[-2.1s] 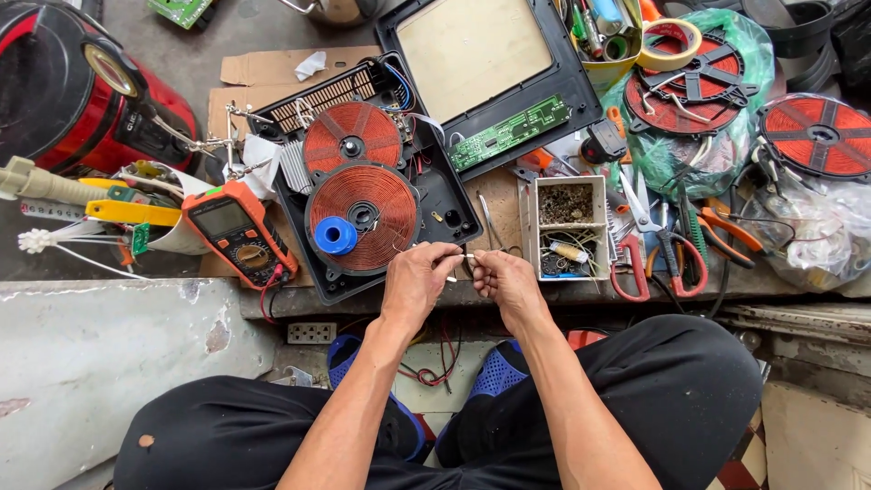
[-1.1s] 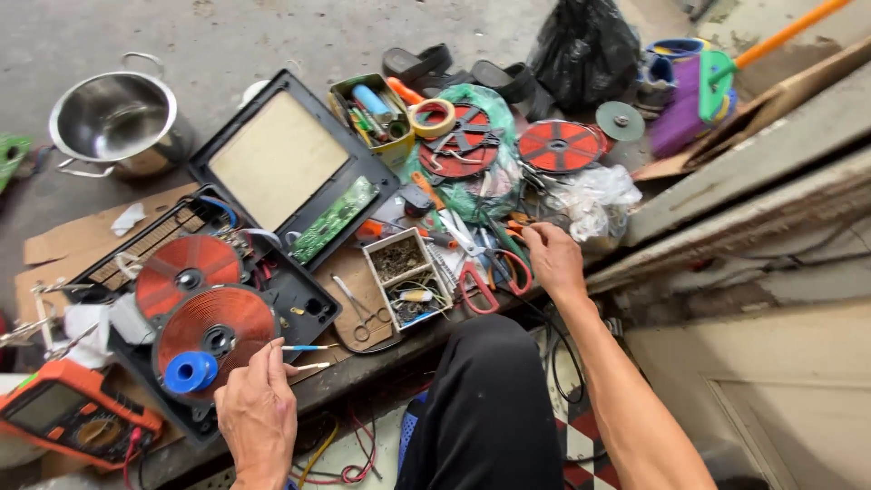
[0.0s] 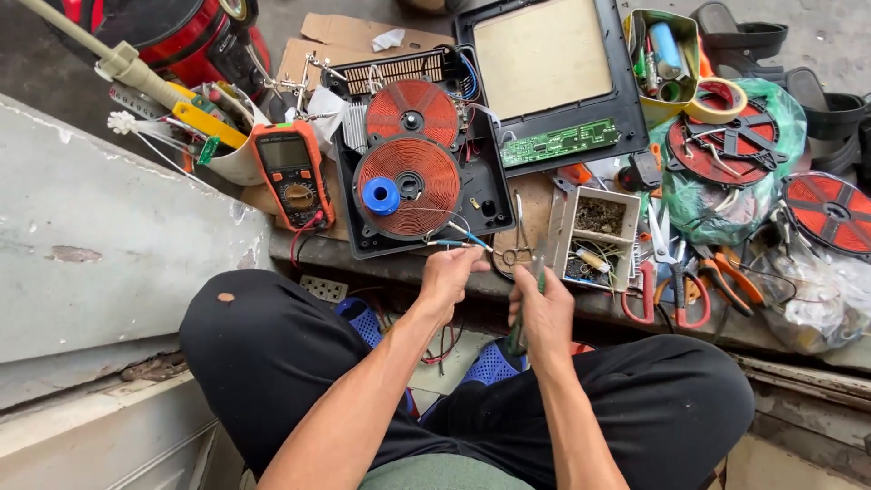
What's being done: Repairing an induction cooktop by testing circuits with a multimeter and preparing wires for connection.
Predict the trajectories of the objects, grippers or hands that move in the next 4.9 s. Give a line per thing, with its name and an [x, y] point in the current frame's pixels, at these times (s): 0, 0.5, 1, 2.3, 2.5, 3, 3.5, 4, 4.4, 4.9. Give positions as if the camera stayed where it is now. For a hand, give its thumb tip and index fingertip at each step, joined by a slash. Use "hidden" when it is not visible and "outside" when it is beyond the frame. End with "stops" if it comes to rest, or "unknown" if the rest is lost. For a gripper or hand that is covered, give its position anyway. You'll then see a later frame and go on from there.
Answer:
green utility knife: [524, 313] [515, 302] [520, 293] [527, 277] [522, 297] [514, 305] stops
blue-sleeved coil lead wire: [476, 241] [477, 227] [476, 231] [475, 230] [479, 229] [484, 229] stops
left hand: [481, 251]/[481, 253] [497, 232]/[488, 236] [496, 235]/[495, 247] [496, 237]/[494, 245] [500, 238]/[497, 244] [508, 238]/[505, 245] stops
right hand: [524, 269]/[518, 271] [524, 260]/[517, 250] [534, 254]/[530, 244] [511, 238]/[508, 245] [534, 247]/[518, 244] [517, 258]/[517, 242] [519, 252]/[517, 239] [522, 252]/[517, 239] [518, 253]/[515, 238] [515, 253]/[515, 237]

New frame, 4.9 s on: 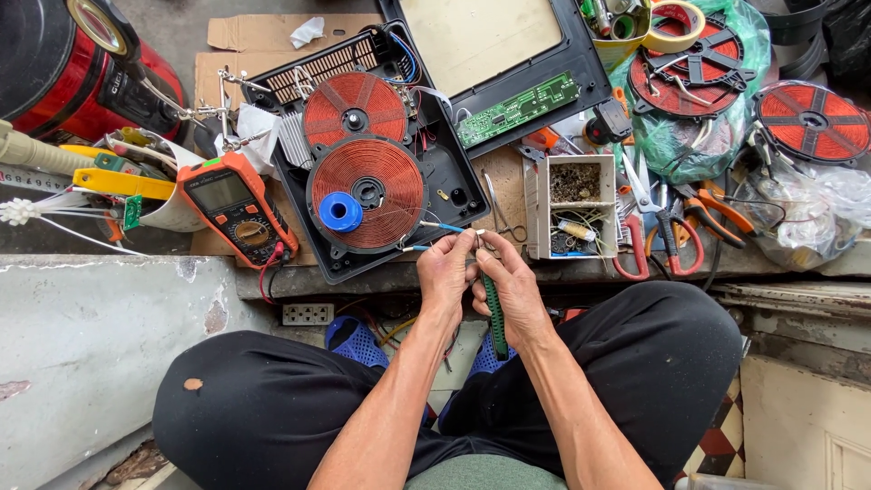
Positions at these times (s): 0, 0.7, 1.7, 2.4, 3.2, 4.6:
green utility knife: [494, 308] [498, 307] [493, 307] [508, 307] [659, 191] [659, 191]
small brass terminal connector: [444, 195] [444, 195] [444, 195] [444, 195] [444, 195] [445, 170]
blue-sleeved coil lead wire: [452, 227] [450, 228] [450, 228] [454, 227] [437, 238] [437, 238]
left hand: [476, 230]/[476, 241] [476, 231]/[477, 241] [475, 232]/[475, 241] [478, 231]/[476, 237] [385, 250]/[418, 254] [343, 250]/[383, 245]
right hand: [483, 252]/[481, 231] [489, 249]/[482, 231] [482, 251]/[480, 234] [506, 252]/[504, 233] [493, 198]/[490, 195] [448, 180]/[450, 173]

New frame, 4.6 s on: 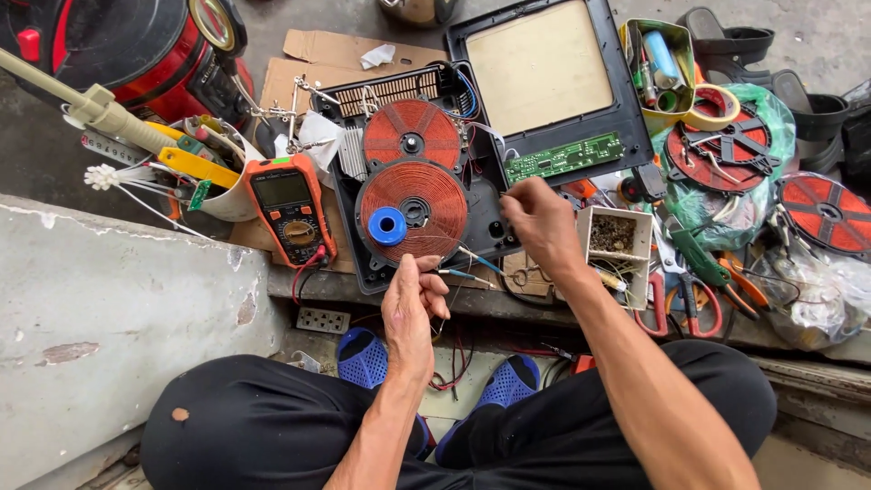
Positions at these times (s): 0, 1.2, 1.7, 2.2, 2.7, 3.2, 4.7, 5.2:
small brass terminal connector: [502, 199] [495, 285] [510, 287] [497, 282] [447, 272] [441, 273] [338, 154] [369, 146]
left hand: [405, 259]/[439, 260] [489, 289]/[488, 288] [505, 296]/[502, 290] [481, 282]/[484, 287] [435, 271]/[433, 280] [430, 272]/[432, 278] [330, 149]/[324, 153] [356, 141]/[346, 143]
right hand: [504, 209]/[506, 203] [508, 292]/[514, 273] [519, 285]/[526, 267] [690, 299]/[696, 277] [719, 286]/[733, 258] [756, 275]/[759, 262] [649, 257]/[636, 257] [666, 249]/[647, 245]

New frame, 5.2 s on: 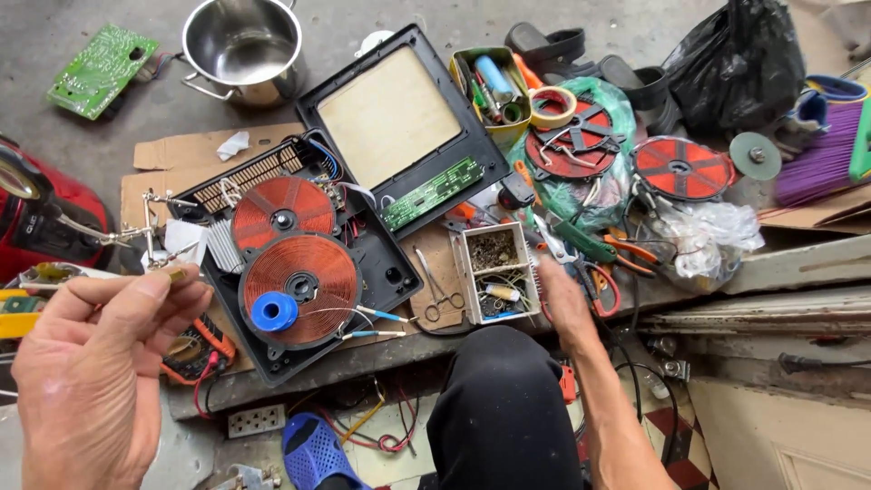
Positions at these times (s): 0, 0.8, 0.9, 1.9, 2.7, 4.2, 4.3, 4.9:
red-handled needle-nose pliers: hidden hidden hidden [520, 249] [368, 352] [357, 349] stops
small brass terminal connector: [177, 275] [315, 261] [330, 260] [322, 261] [301, 310] stops
white divided parts box: [498, 274] [458, 283] stops
left hand: [145, 284]/[136, 287] [293, 261]/[300, 255] [310, 263]/[316, 258] [305, 255]/[313, 259] [276, 307]/[289, 307] [295, 296]/[299, 297] stops
right hand: [545, 261]/[535, 258] [488, 236]/[481, 230] [477, 240]/[471, 231] [531, 262]/[540, 252] [359, 376]/[360, 393] [345, 378]/[356, 402] [344, 378]/[353, 399] [349, 378]/[361, 403]

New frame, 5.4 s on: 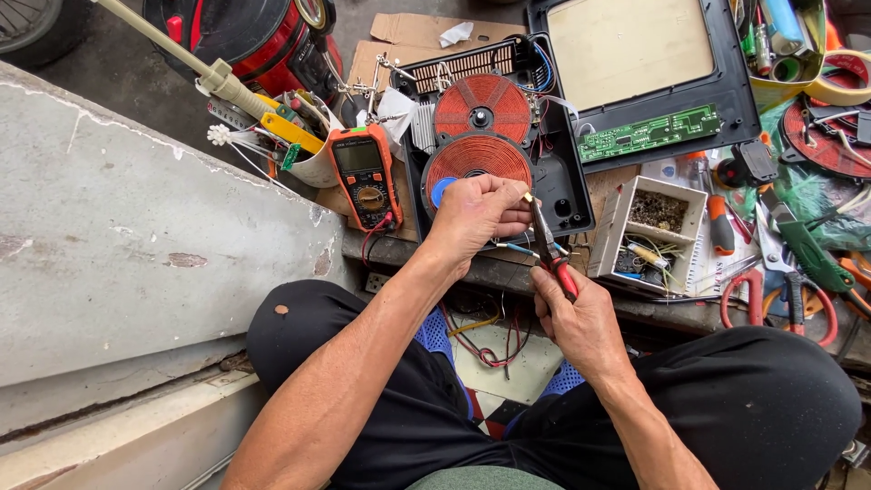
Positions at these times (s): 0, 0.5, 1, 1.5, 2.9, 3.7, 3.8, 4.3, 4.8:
right hand: [534, 266]/[535, 308] [532, 271]/[532, 306] [527, 274]/[525, 297] [526, 275]/[529, 301] [533, 271]/[546, 289] [527, 273]/[521, 291] [527, 274]/[519, 289] [527, 275]/[530, 311] [526, 279]/[525, 301]

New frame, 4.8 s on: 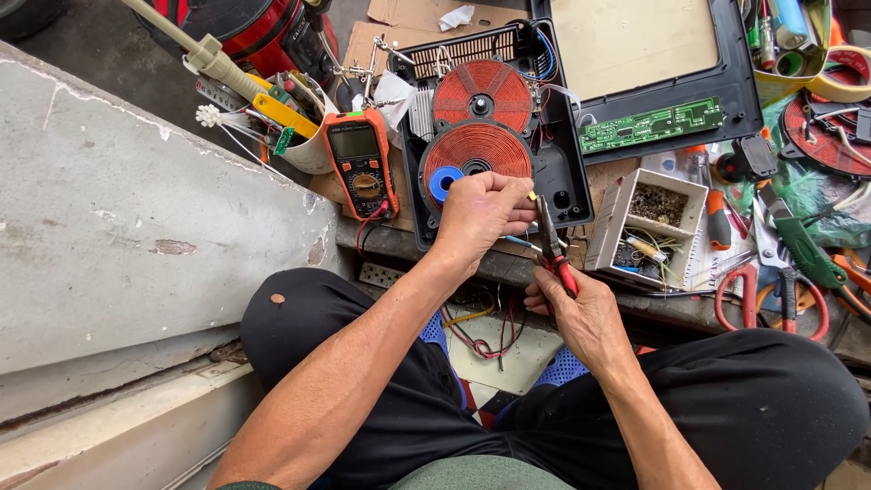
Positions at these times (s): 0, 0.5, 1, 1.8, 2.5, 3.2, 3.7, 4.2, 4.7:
red-handled needle-nose pliers: [557, 256] [558, 256] [559, 255] [561, 259] [557, 256] [559, 252] [560, 253] [559, 256] [743, 219]
small brass terminal connector: [532, 196] [533, 196] [536, 192] [537, 198] [536, 194] [535, 191] [538, 194] [539, 203] [473, 222]
left hand: [530, 181]/[523, 188] [533, 181]/[525, 188] [536, 179]/[530, 188] [535, 182]/[533, 191] [533, 180]/[531, 188] [534, 178]/[532, 187] [540, 178]/[533, 188] [535, 180]/[526, 187] [470, 228]/[468, 221]
right hand: [530, 268]/[528, 291] [533, 268]/[534, 294] [539, 266]/[544, 288] [539, 269]/[544, 298] [542, 270]/[542, 289] [539, 269]/[547, 282] [539, 265]/[552, 287] [550, 278]/[560, 286] [730, 226]/[753, 242]

